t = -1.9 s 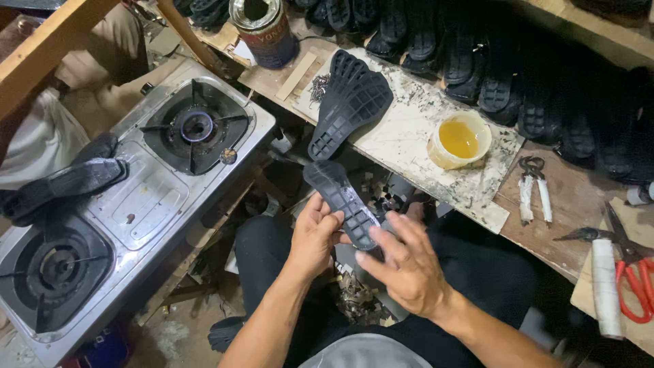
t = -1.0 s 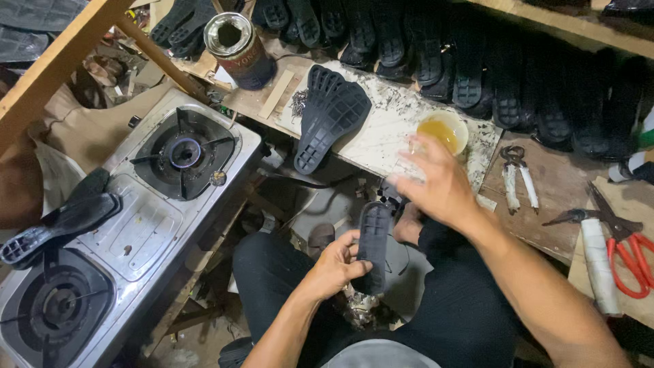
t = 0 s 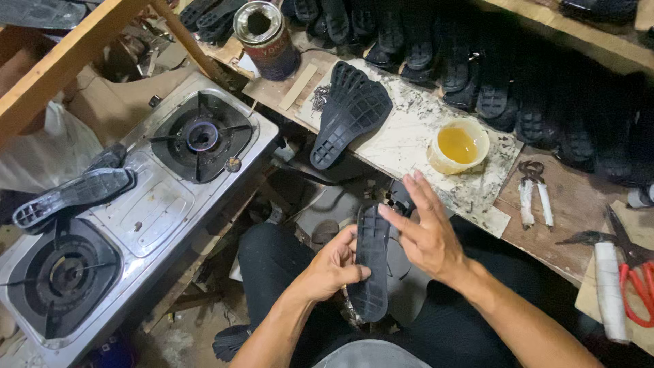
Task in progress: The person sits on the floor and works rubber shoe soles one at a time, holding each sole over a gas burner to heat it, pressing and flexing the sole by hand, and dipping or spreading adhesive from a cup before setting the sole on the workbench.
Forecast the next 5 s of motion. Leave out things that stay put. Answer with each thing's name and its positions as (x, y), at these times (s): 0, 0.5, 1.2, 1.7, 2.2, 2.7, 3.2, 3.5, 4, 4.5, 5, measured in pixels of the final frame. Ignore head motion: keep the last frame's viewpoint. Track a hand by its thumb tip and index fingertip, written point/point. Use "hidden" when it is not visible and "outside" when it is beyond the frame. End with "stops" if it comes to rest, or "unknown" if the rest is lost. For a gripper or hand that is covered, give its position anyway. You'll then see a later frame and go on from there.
black rubber shoe sole: (372, 262) (369, 256) (356, 242) (366, 244) (349, 252) (356, 246) (357, 230) (361, 224) (346, 207) (347, 214) (356, 218)
left hand: (367, 273)/(378, 231) (367, 262)/(373, 221) (353, 257)/(359, 218) (362, 257)/(367, 217) (345, 258)/(350, 227) (352, 259)/(364, 221) (353, 251)/(363, 211) (357, 247)/(364, 200) (352, 230)/(344, 185) (350, 236)/(339, 192) (370, 281)/(359, 220)
right hand: (406, 230)/(383, 212) (399, 239)/(371, 234) (453, 172)/(461, 166) (403, 238)/(377, 233) (435, 168)/(446, 138) (408, 242)/(397, 228) (405, 256)/(383, 257) (398, 249)/(376, 238) (391, 262)/(369, 255) (400, 251)/(380, 242) (397, 240)/(404, 190)

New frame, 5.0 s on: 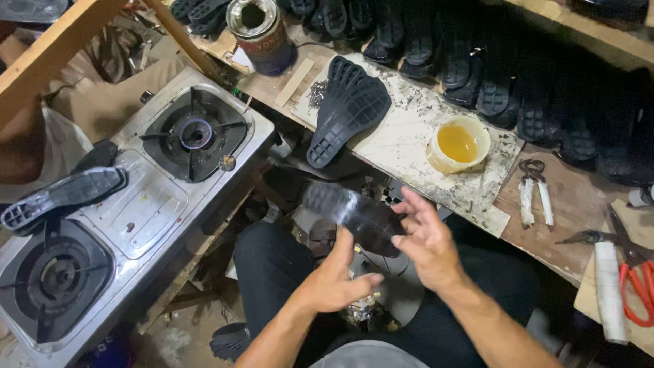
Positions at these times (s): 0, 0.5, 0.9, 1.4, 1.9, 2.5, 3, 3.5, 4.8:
black rubber shoe sole: (354, 217) (355, 256) (355, 254) (352, 251) (330, 218) (348, 153) outside outside hidden
black rubber shoe sole: (348, 121) (348, 121) (348, 121) (348, 121) (348, 121) (348, 121) (348, 121) (348, 121) (332, 259)
left hand: (368, 281)/(357, 220) (308, 241)/(360, 220) (291, 243)/(360, 217) (303, 222)/(364, 203) (279, 211)/(318, 174) (280, 231)/(285, 202) (294, 224)/(291, 204) (289, 229)/(288, 214) (330, 241)/(346, 249)
right hand: (395, 240)/(403, 189) (426, 185)/(433, 161) (425, 209)/(419, 185) (361, 269)/(356, 237) (341, 292)/(338, 256) (397, 183)/(407, 127) outside outside (446, 162)/(458, 141)

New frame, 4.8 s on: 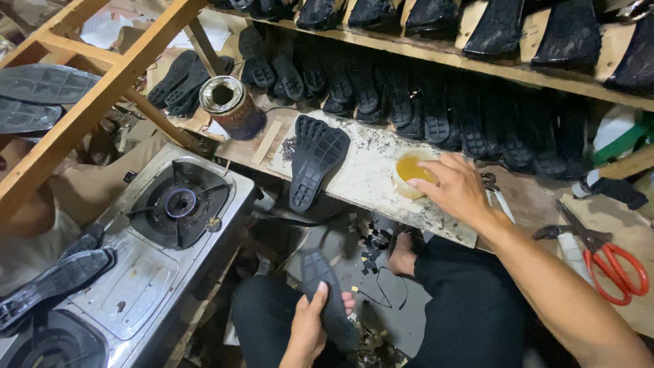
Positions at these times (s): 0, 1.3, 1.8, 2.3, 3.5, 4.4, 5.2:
black rubber shoe sole: (327, 298) (359, 289) (351, 283) (352, 276) (348, 266) (328, 252) (335, 275)
left hand: (323, 282)/(341, 288) (351, 292)/(362, 262) (345, 279)/(354, 256) (346, 270)/(357, 252) (349, 278)/(354, 258) (328, 255)/(335, 238) (355, 308)/(361, 275)
right hand: (413, 187)/(419, 167) (401, 255)/(380, 243) (399, 276)/(376, 269) (395, 264)/(379, 259) (385, 286)/(371, 262) (391, 283)/(367, 279) (386, 261)/(390, 204)

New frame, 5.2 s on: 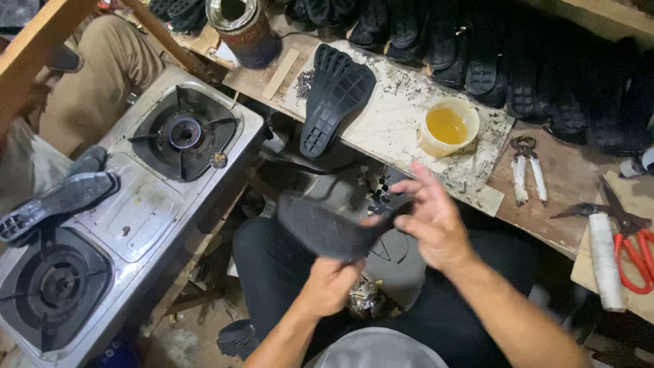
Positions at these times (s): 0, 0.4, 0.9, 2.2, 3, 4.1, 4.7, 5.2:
black rubber shoe sole: (342, 229) (386, 261) (357, 243) (371, 213) (359, 217) (346, 241) (340, 250) (352, 247)
left hand: (358, 262)/(368, 231) (375, 274)/(384, 236) (352, 252)/(357, 217) (366, 250)/(371, 214) (358, 238)/(359, 195) (308, 236)/(335, 224) (281, 233)/(347, 207) (288, 223)/(357, 199)
right hand: (397, 220)/(411, 160) (392, 219)/(390, 168) (435, 151)/(448, 121) (394, 239)/(386, 215) (399, 240)/(373, 226) (403, 228)/(399, 173) (433, 157)/(443, 153) (380, 226)/(369, 201)

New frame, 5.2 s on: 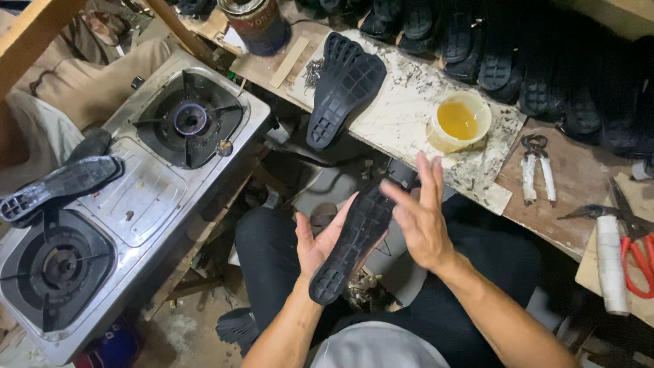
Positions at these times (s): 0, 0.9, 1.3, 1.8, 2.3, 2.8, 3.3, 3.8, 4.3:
black rubber shoe sole: (355, 240) (333, 203) (339, 178) outside outside outside hidden hidden hidden
black rubber shoe sole: (345, 101) (345, 101) (345, 101) (345, 101) (345, 101) (350, 102) (339, 242) (349, 255) (358, 265)
left hand: (292, 214)/(362, 192) (276, 191)/(313, 156) (269, 210)/(282, 165) (268, 210)/(265, 190) (270, 211)/(269, 195) (273, 206)/(273, 191) (322, 209)/(342, 202) (368, 319)/(362, 315) (379, 269)/(369, 274)
right hand: (384, 221)/(374, 195) (349, 270)/(346, 236) (366, 230)/(366, 185) outside outside (345, 132)/(315, 115) (375, 231)/(358, 207) (420, 191)/(423, 159) (473, 224)/(482, 207)

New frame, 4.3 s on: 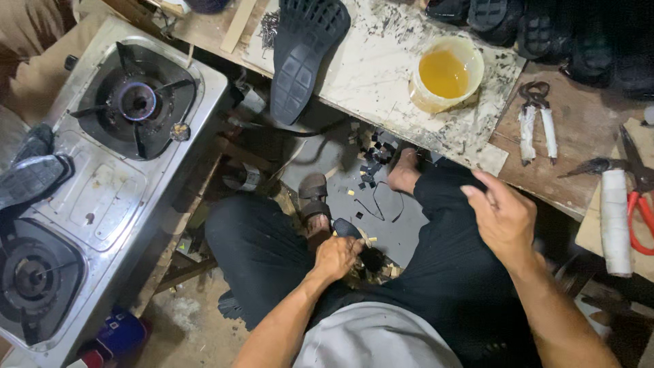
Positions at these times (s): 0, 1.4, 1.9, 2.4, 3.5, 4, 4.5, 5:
black rubber shoe sole: (349, 237) (366, 251) (362, 238) (356, 219) (367, 232) (383, 222) (355, 201) (343, 193)
left hand: (371, 240)/(361, 244) (365, 240)/(354, 230) (407, 217)/(407, 213) (390, 252)/(364, 221) (424, 232)/(412, 217) (372, 241)/(363, 198) (356, 212)/(365, 208) (339, 194)/(349, 177)
right hand: (467, 187)/(476, 167) (467, 230)/(473, 211) (414, 229)/(417, 181) (356, 195)/(392, 162) (353, 205)/(386, 167) (389, 216)/(409, 164) (421, 105)/(442, 60) (414, 163)/(409, 146)

